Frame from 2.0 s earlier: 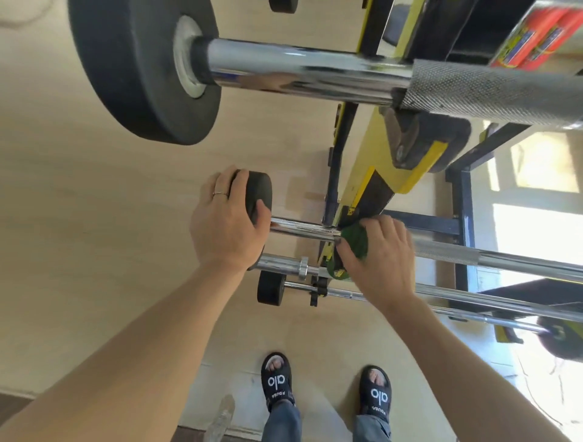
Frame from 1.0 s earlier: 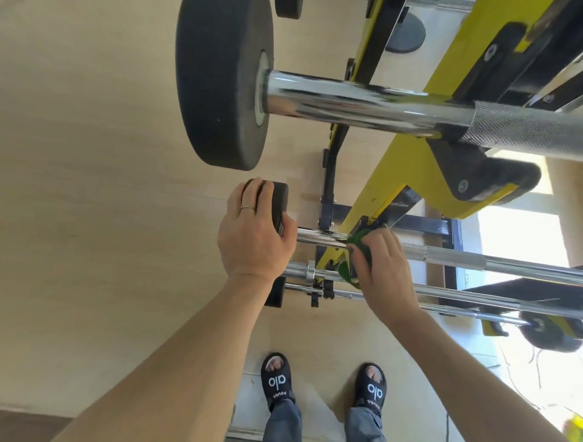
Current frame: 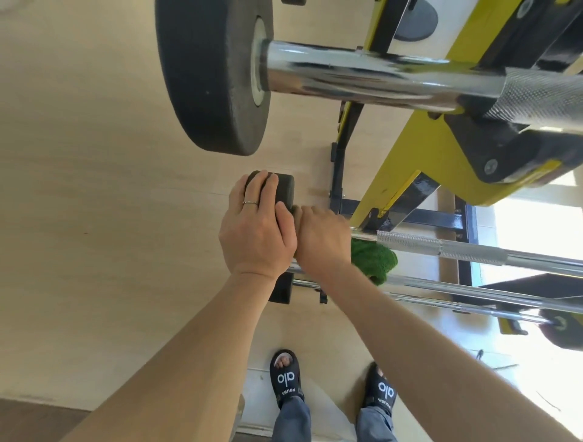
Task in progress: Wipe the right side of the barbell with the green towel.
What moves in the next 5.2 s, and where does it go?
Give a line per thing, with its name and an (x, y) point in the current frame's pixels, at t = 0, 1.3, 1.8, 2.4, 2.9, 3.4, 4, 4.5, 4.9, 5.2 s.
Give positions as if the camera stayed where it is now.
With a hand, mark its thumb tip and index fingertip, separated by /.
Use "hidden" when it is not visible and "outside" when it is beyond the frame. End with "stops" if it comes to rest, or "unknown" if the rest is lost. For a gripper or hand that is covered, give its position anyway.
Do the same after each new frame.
green towel: (366, 259) (322, 251) (342, 242) (338, 242) (307, 291) (287, 306) (289, 326) (289, 293) (293, 262) (295, 271)
left hand: (273, 196)/(267, 178) (273, 195)/(268, 178) (274, 197)/(268, 178) (275, 199)/(269, 180) (238, 270)/(239, 276) (268, 289)/(276, 289) (291, 303)/(287, 302) (277, 273)/(258, 256) (294, 260)/(287, 250) (293, 252)/(287, 241)
right hand: (299, 219)/(301, 225) (303, 212)/(306, 219) (309, 211)/(313, 222) (322, 187)/(324, 222) (325, 246)/(319, 286) (300, 273)/(299, 276) (303, 313)/(301, 309) (312, 285)/(315, 272) (302, 256)/(301, 247) (304, 254)/(307, 245)

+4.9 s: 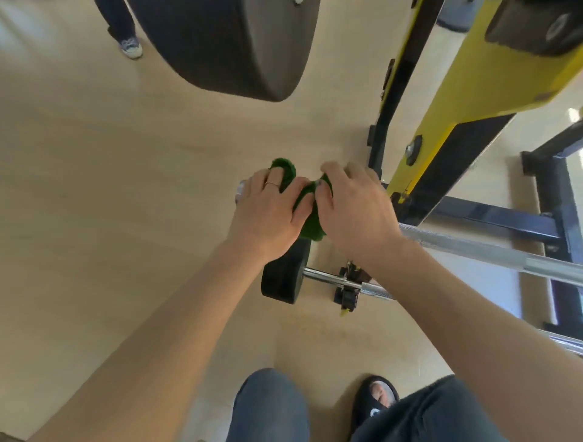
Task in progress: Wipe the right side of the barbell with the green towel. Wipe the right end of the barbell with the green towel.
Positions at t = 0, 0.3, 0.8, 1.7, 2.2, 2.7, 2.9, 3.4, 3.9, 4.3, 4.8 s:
green towel: (305, 199) (307, 223) (303, 209) (308, 222) (295, 212) (294, 205) (290, 201) (297, 209) (298, 204) (298, 204) (306, 206)
left hand: (307, 193)/(298, 185) (307, 178)/(299, 167) (305, 214)/(295, 179) (324, 185)/(311, 190) (314, 182)/(298, 194) (306, 205)/(297, 186) (292, 166)/(274, 187) (328, 188)/(317, 195) (296, 226)/(291, 181) (302, 221)/(311, 188) (297, 224)/(307, 194)
right hand: (324, 177)/(324, 168) (328, 188)/(333, 181) (331, 173)/(339, 161) (329, 169)/(330, 162) (328, 166)/(334, 150) (323, 164)/(328, 194) (331, 169)/(333, 168) (324, 161)/(319, 179) (338, 166)/(330, 159) (329, 157)/(319, 182) (328, 162)/(331, 166)

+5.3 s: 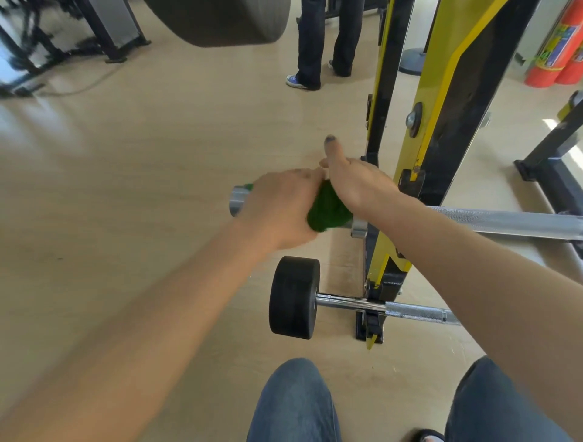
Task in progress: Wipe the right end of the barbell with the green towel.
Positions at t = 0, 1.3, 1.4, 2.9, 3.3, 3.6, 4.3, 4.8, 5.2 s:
green towel: (321, 206) (334, 191) (343, 162) (484, 221) (486, 231) (443, 214) (469, 213) (478, 227) outside
left hand: (324, 218)/(320, 194) (332, 204)/(333, 179) (347, 169)/(345, 152) (465, 238)/(477, 195) (447, 282)/(456, 186) (434, 255)/(382, 182) (437, 251)/(383, 187) stops
right hand: (331, 133)/(320, 168) (358, 119)/(331, 135) (391, 107)/(349, 130) outside/(556, 151) (455, 227)/(445, 212) (435, 239)/(441, 196) (503, 221)/(498, 202) (431, 227)/(424, 199) (569, 243)/(560, 214)

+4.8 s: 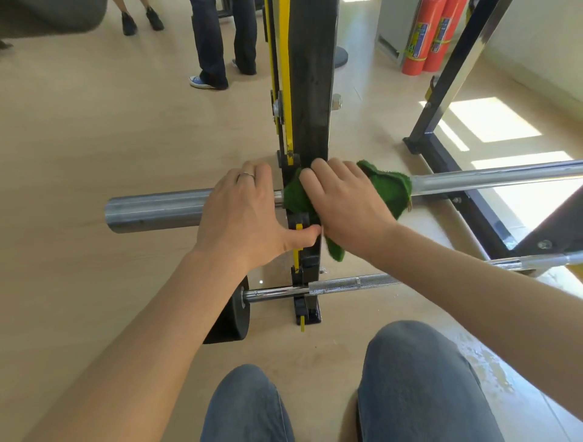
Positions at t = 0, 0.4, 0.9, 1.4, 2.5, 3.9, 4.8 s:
green towel: (355, 198) (441, 178) (375, 191) (382, 197) (455, 191) (504, 191) outside
left hand: (322, 226)/(268, 178) (321, 223)/(270, 179) (318, 227)/(270, 169) (414, 229)/(403, 160) (470, 191)/(461, 174) (519, 190)/(512, 181) outside
right hand: (320, 206)/(308, 181) (423, 198)/(413, 176) (344, 205)/(329, 178) (397, 245)/(400, 155) outside/(578, 165) outside outside

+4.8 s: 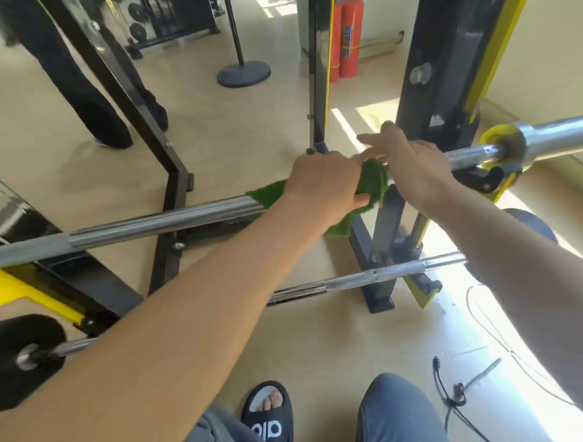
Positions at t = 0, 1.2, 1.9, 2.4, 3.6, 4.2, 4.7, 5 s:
green towel: (342, 196) (394, 181) (417, 177) (383, 185) (423, 180) (364, 190) (479, 123) (542, 135)
left hand: (371, 189)/(353, 162) (414, 173)/(409, 149) (452, 163)/(421, 152) (401, 181)/(382, 158) (455, 159)/(433, 145) (402, 170)/(375, 162) (487, 100)/(463, 99) (548, 103)/(532, 91)
right hand: (387, 130)/(361, 143) (515, 128)/(509, 116) (521, 134)/(511, 120) (515, 133)/(509, 119) (526, 138)/(513, 118) (524, 136)/(511, 121) (541, 126)/(514, 113) outside

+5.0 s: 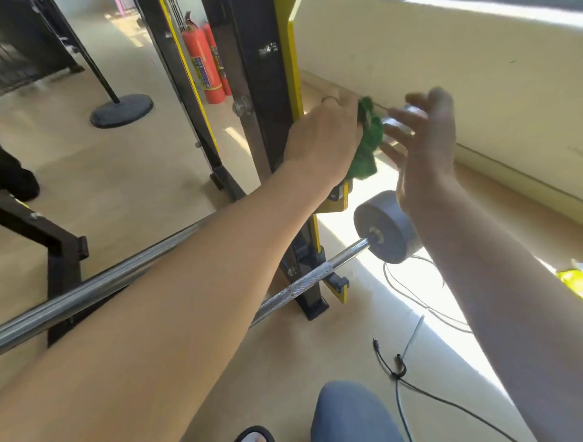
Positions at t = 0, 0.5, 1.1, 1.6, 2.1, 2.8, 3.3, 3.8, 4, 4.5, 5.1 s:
green towel: (363, 139) (355, 139) (357, 132) (389, 118) (372, 136) (396, 115) (392, 125) (412, 122) (389, 139) (386, 151) (372, 223)
left hand: (355, 112)/(343, 103) (362, 159)/(338, 111) (351, 171)/(338, 106) (352, 169)/(348, 128) (351, 167)/(349, 133) (350, 166)/(352, 132) (349, 165)/(352, 133) (349, 165)/(352, 133) (348, 165)/(353, 135) (349, 166)/(352, 136) (356, 168)/(344, 131)
right hand: (422, 93)/(404, 94) (371, 86)/(385, 103) (360, 98)/(368, 126) (358, 101)/(346, 116) (362, 91)/(363, 116) (412, 80)/(406, 106) (397, 83)/(400, 108) (444, 119)/(409, 118) (402, 142)/(377, 138) (401, 140)/(376, 137) (386, 200)/(370, 202)

